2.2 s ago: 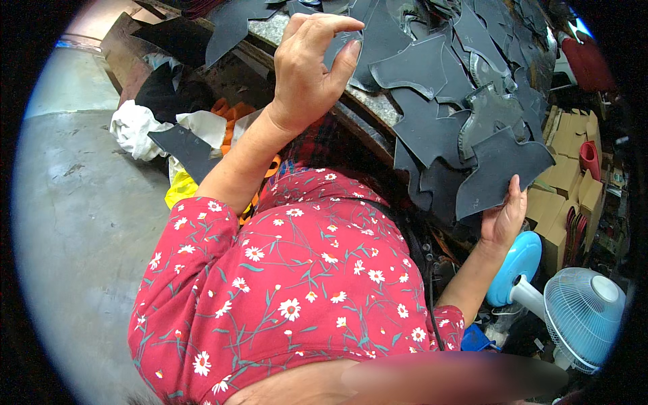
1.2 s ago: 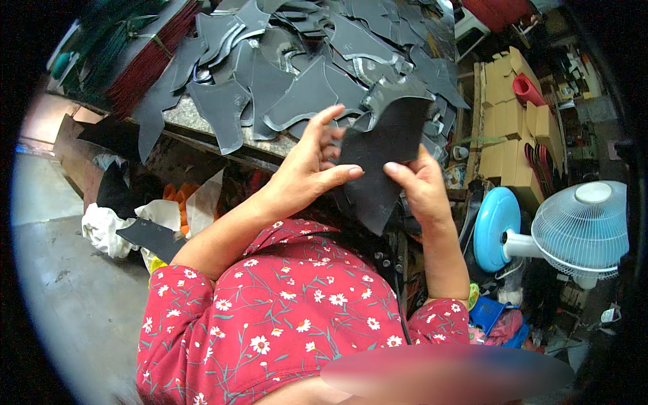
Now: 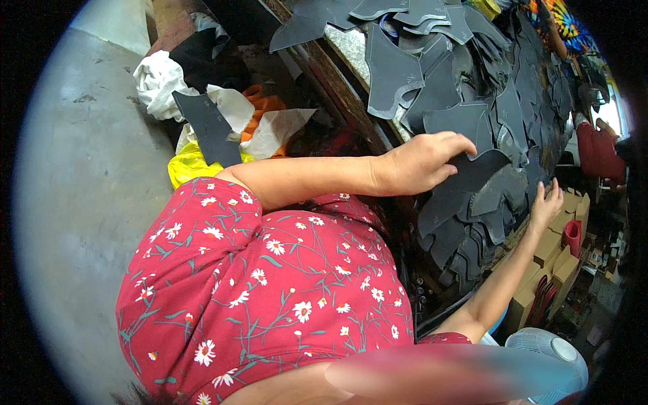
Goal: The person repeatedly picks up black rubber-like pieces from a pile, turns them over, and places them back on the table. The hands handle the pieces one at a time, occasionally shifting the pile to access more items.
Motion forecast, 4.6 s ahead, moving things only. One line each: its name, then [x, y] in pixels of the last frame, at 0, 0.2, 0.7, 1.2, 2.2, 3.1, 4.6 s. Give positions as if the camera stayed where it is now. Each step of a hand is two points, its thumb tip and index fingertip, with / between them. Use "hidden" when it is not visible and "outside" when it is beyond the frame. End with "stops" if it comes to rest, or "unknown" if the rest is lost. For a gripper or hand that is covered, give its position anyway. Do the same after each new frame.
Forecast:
black notched rubber piece: [461, 184] [471, 188] [477, 181] [488, 181] [442, 207] [468, 217] [449, 205]
dark curved rubber piece with glued edge: hidden hidden outside [426, 0] [448, 92] [485, 129] [498, 144]
left hand: [454, 173]/[472, 151] [456, 173]/[470, 151] [440, 129]/[448, 108] [402, 20]/[405, 17] [457, 144]/[460, 143] [457, 150]/[474, 147] [451, 181]/[484, 154]
right hand: [540, 182]/[553, 178] [536, 187]/[529, 173] [492, 183]/[498, 167] [505, 186]/[510, 167] [458, 200]/[457, 168] [487, 211]/[502, 199] [479, 196]/[484, 184]

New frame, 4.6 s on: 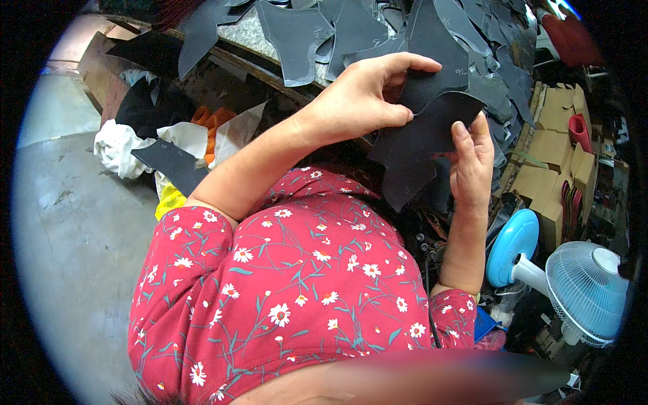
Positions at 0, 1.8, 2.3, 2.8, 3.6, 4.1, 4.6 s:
black notched rubber piece: [420, 144] [423, 111] [536, 26] [459, 29] hidden hidden hidden
dark curved rubber piece with glued edge: [433, 51] outside outside [444, 3] hidden hidden hidden
left hand: [410, 116]/[436, 73] [417, 85]/[423, 55] [389, 95]/[406, 71] [400, 112]/[401, 82] [398, 116]/[405, 87] [375, 90]/[384, 79] [366, 59]/[368, 45]
right hand: [452, 121]/[452, 105] [444, 106]/[439, 89] [542, 19]/[542, 22] outside [494, 121]/[488, 106] [470, 170]/[470, 156] [425, 139]/[426, 120]

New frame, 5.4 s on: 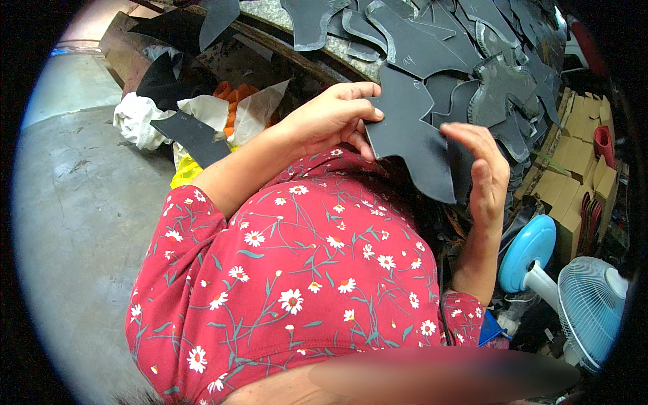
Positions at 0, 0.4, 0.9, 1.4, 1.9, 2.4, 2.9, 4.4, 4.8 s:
black notched rubber piece: [407, 132] [398, 138] [395, 144] [488, 105] [481, 116] [505, 103] [490, 127] [461, 122] [459, 121]
dark curved rubber piece with glued edge: outside outside outside outside outside outside outside [448, 32] [453, 27]
left hand: [379, 111]/[389, 99] [374, 122]/[387, 111] [376, 131]/[388, 117] [434, 78]/[443, 56] [419, 108]/[413, 103] outside outside [442, 54]/[459, 39] [446, 82]/[465, 44]
right hand: [476, 162]/[447, 129] [447, 76]/[433, 46] [468, 76]/[458, 49] [472, 132]/[470, 90] [475, 152]/[459, 109] [504, 123]/[513, 94] [499, 123]/[501, 102] [473, 115]/[476, 94] [468, 114]/[472, 95]

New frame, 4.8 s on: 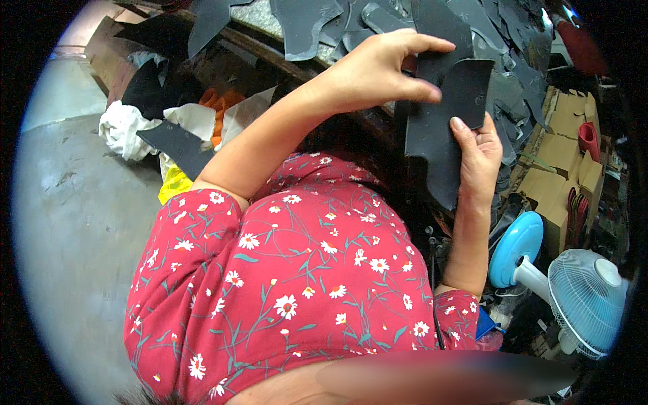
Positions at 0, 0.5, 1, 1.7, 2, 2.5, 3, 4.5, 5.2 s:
black notched rubber piece: [446, 127] [433, 139] [431, 148] [451, 157] [455, 119] [573, 97] hidden hidden hidden
dark curved rubber piece with glued edge: [441, 35] [461, 61] [470, 57] [518, 64] [491, 5] [590, 64] hidden hidden hidden
black notched rubber piece: hidden hidden hidden hidden hidden [441, 149] [441, 149] [570, 140] [481, 122]
left hand: [432, 88]/[451, 51] [429, 111]/[462, 52] [432, 116]/[473, 65] [452, 127]/[484, 91] [447, 89]/[462, 58] [411, 81]/[437, 47] [418, 85]/[427, 64] [423, 169]/[445, 136] [435, 118]/[440, 98]
right hand: [454, 119]/[457, 100] [475, 117]/[474, 109] [472, 111]/[465, 100] [505, 113]/[494, 108] [486, 117]/[475, 94] [580, 94]/[584, 83] [553, 77]/[562, 81] [591, 194]/[589, 171] [552, 149]/[509, 115]

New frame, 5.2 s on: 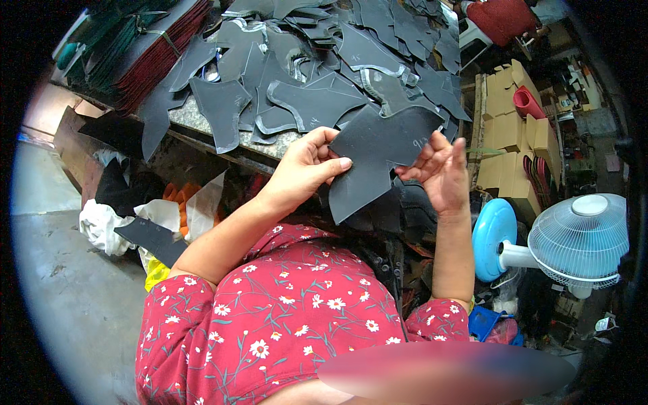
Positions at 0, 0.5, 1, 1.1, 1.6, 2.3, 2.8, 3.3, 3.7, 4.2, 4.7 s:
black notched rubber piece: [377, 152] [378, 169] [341, 200] stops
black notched rubber piece: [440, 89] [438, 84] [484, 83] [489, 81] [375, 163] [412, 112] [404, 108] [388, 133] [397, 129] [404, 144] [414, 138]
dark curved rubber piece with glued edge: [312, 103] [312, 103] [312, 103] [312, 103] [333, 98] [331, 160] [336, 142] [307, 103] stops
left hand: [348, 163]/[349, 144] [356, 178]/[363, 148] [338, 153]/[343, 135] [318, 131]/[326, 118] [316, 108]/[327, 76] [341, 128]/[344, 109] [336, 100]/[326, 80] [367, 163]/[345, 174] [343, 141]/[343, 132] [358, 157]/[354, 152] [340, 162]/[332, 142]
right hand: [465, 138]/[415, 130] [438, 97]/[450, 84] [482, 86]/[489, 84] [488, 91]/[490, 87] [386, 174]/[383, 146] [414, 125]/[424, 100] [403, 117]/[417, 93] [394, 146]/[409, 109] [393, 144]/[401, 118] [386, 161]/[409, 135] [412, 154]/[413, 146]

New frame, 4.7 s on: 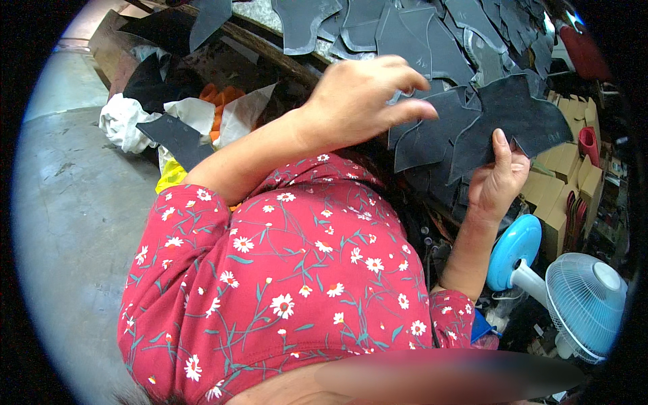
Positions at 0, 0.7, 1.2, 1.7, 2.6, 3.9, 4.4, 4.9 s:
black notched rubber piece: [506, 122] [447, 104] [430, 92] [469, 117] [438, 130] [428, 166] [425, 168] [440, 162]
dark curved rubber piece with glued edge: [403, 35] [403, 35] [403, 35] [403, 27] [424, 46] [450, 64] [457, 58] [465, 66]
left hand: [426, 110]/[423, 85] [396, 94]/[396, 54] [387, 87]/[391, 57] [418, 73]/[432, 52] [422, 66]/[431, 49] [434, 125]/[469, 58] [448, 125]/[479, 71] [440, 126]/[460, 40]
right hand: [496, 136]/[499, 128] [454, 107]/[442, 96] [437, 99]/[428, 84] [473, 122]/[471, 108] [445, 127]/[439, 112] [468, 124]/[467, 117] [479, 114]/[466, 130] [484, 113]/[481, 119]

